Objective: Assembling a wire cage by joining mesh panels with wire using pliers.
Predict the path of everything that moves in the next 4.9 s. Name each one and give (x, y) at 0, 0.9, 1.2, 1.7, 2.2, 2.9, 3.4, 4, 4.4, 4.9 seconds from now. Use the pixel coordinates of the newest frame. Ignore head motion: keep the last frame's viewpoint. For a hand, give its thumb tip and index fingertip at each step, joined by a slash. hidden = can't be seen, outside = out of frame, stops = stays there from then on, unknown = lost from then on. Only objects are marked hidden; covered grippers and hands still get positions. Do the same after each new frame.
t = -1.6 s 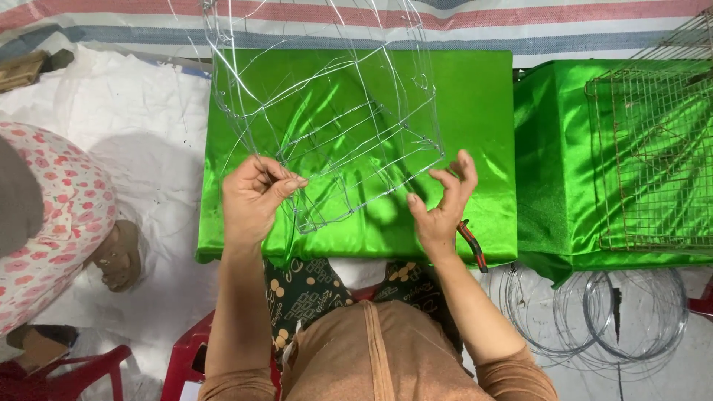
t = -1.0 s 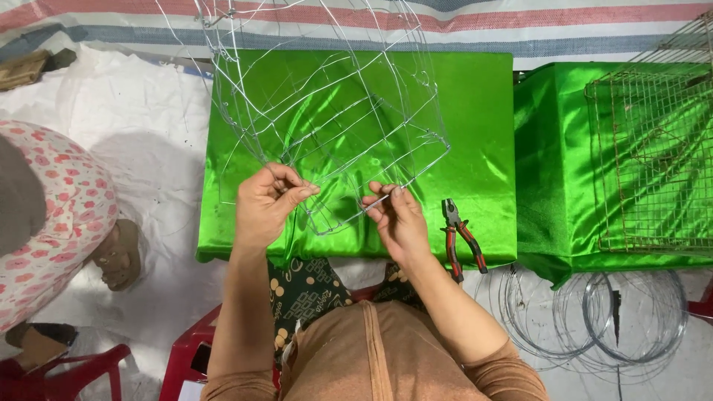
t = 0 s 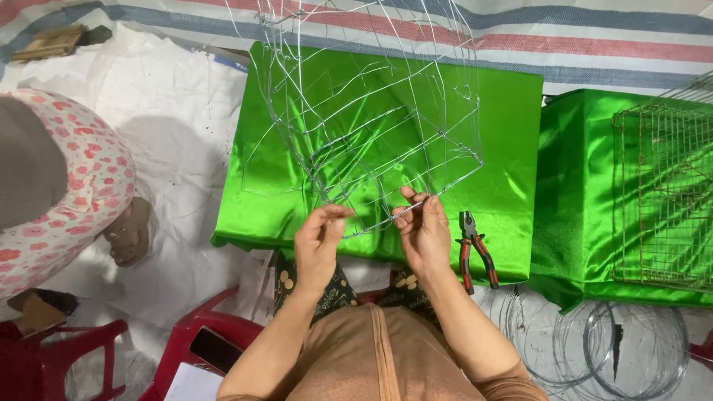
silver wire cage frame: (370, 114) (381, 121) (380, 119) (381, 117) (385, 119) (381, 115) (383, 117) (389, 116) (399, 118) (387, 119)
left hand: (342, 217)/(347, 210) (332, 203)/(350, 205) (342, 207)/(355, 207) (359, 219)/(352, 206) (357, 216)/(349, 205) (351, 212)/(342, 198) (361, 211)/(353, 197) (372, 211)/(362, 191) (390, 215)/(379, 195) (388, 214)/(387, 193)
right hand: (434, 197)/(418, 199) (365, 215)/(368, 202) (362, 202)/(366, 193) (360, 199)/(352, 198) (357, 198)/(358, 199) (396, 212)/(385, 207) (403, 241)/(393, 249) (437, 228)/(427, 235) (384, 270)/(374, 281) (355, 317)/(351, 293)

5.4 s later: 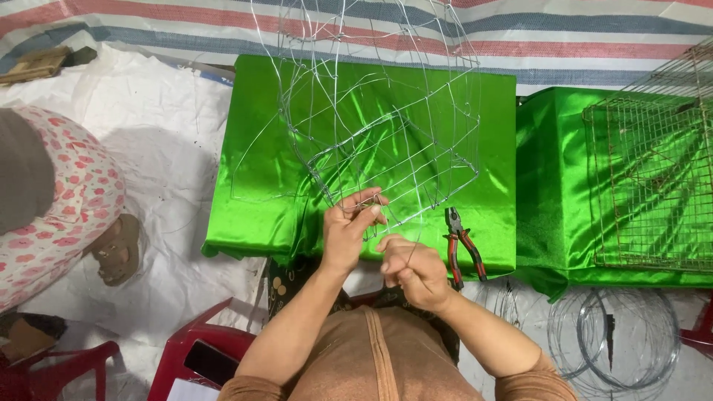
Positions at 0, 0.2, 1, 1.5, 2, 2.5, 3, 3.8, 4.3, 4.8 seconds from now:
silver wire cage frame: (379, 117) (378, 118) (388, 120) (392, 123) (392, 119) (391, 126) (393, 137) (383, 141) (395, 135) (393, 141)
left hand: (379, 210)/(379, 189) (377, 209)/(378, 190) (368, 223)/(372, 222) (379, 232)/(382, 217) (354, 239)/(335, 214) (352, 211)/(334, 192) (355, 231)/(354, 227) (353, 220)/(350, 226) (368, 180)/(365, 190) (367, 219)/(362, 194)
right hand: (404, 273)/(382, 276) (402, 255)/(377, 262) (356, 227)/(348, 227) (379, 135)/(370, 149) (358, 166)/(355, 166) (349, 190)/(343, 190) (348, 214)/(343, 212) (371, 241)/(371, 228) (415, 242)/(409, 236) (384, 178)/(397, 171)

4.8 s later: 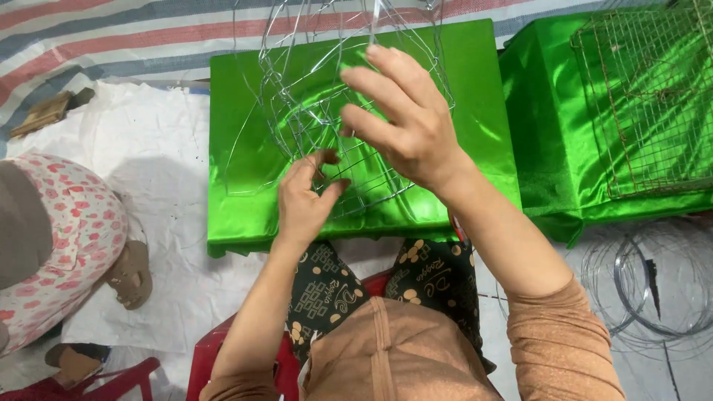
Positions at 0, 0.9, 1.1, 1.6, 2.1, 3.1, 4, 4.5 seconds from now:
silver wire cage frame: (356, 95) (351, 103) (356, 102) (361, 103) (362, 105) (361, 108) stops
left hand: (346, 181)/(337, 156) (357, 215)/(356, 220) (361, 223)/(361, 229) (365, 203)/(357, 205) (350, 188)/(340, 190) (340, 187)/(312, 154) (315, 195)/(323, 190) (334, 200)/(311, 171)
right hand: (335, 119)/(349, 111) (352, 220)/(354, 197) (357, 256)/(363, 235) (349, 168)/(362, 174) (356, 174)/(346, 166) (347, 183)/(330, 170) (350, 177)/(329, 169) (345, 182)/(321, 176)

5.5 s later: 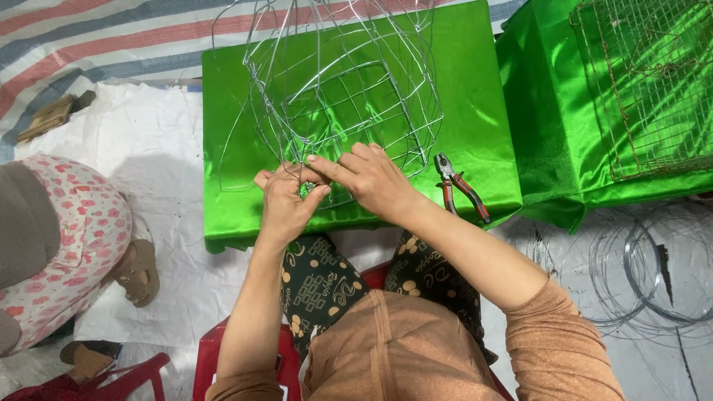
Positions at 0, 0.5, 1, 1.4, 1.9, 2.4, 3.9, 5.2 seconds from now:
silver wire cage frame: (345, 95) (343, 96) (344, 98) (345, 98) (338, 94) (335, 94) (333, 77) (330, 61)
left hand: (328, 186)/(329, 183) (332, 188)/(326, 190) (332, 184)/(328, 186) (334, 189)/(331, 191) (332, 183)/(330, 184) (333, 176)/(333, 178) (336, 174)/(336, 171) (342, 171)/(340, 178)
right hand: (337, 174)/(312, 160) (333, 169)/(315, 168) (366, 187)/(362, 185) (334, 161)/(331, 169) (329, 145)/(318, 140) (373, 195)/(355, 194) (415, 205)/(380, 235) (345, 172)/(345, 171)

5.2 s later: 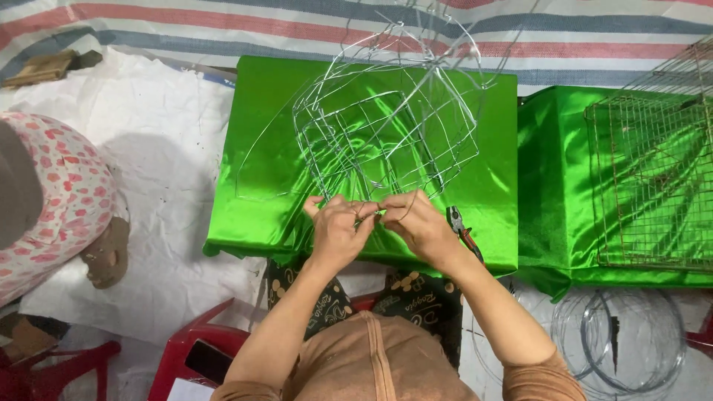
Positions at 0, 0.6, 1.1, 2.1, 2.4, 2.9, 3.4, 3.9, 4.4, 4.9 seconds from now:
red and black pliers: (461, 232) (461, 232) (461, 232) (461, 238) (496, 249) (421, 180) (403, 172) (402, 171) (416, 181) (398, 173)
left hand: (373, 216)/(369, 222) (368, 218)/(373, 216) (367, 222)/(367, 227) (378, 201)/(371, 185) (370, 184)/(367, 178) (361, 172)/(355, 158) (360, 171)/(348, 137) (359, 170)/(349, 147) (356, 169)/(353, 167) (360, 167)/(360, 165)
right hand: (382, 222)/(382, 221) (374, 211)/(382, 218) (371, 207)/(376, 215) (457, 258)/(469, 261) (509, 267)/(496, 266) (443, 181)/(440, 178) (435, 167)/(411, 146) (429, 163)/(420, 154) (446, 175)/(436, 166) (429, 167)/(407, 143)

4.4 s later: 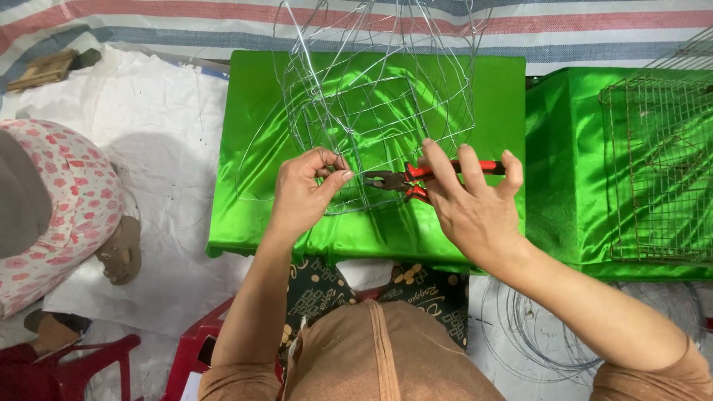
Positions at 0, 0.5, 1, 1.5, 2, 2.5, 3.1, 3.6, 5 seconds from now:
silver wire cage frame: (379, 105) (383, 107) (381, 104) (378, 105) (378, 109) (377, 110) (377, 110) (379, 109) (381, 120)
red and black pliers: (414, 182) (396, 173) (396, 175) (404, 177) (421, 179) (399, 173) (394, 175) (394, 174) (403, 236)
right hand: (445, 177)/(434, 169) (427, 168)/(403, 144) (407, 166)/(416, 169) (428, 174)/(414, 157) (445, 174)/(432, 153) (413, 165)/(406, 149) (396, 171)/(419, 174) (404, 165)/(399, 154) (404, 274)/(393, 253)

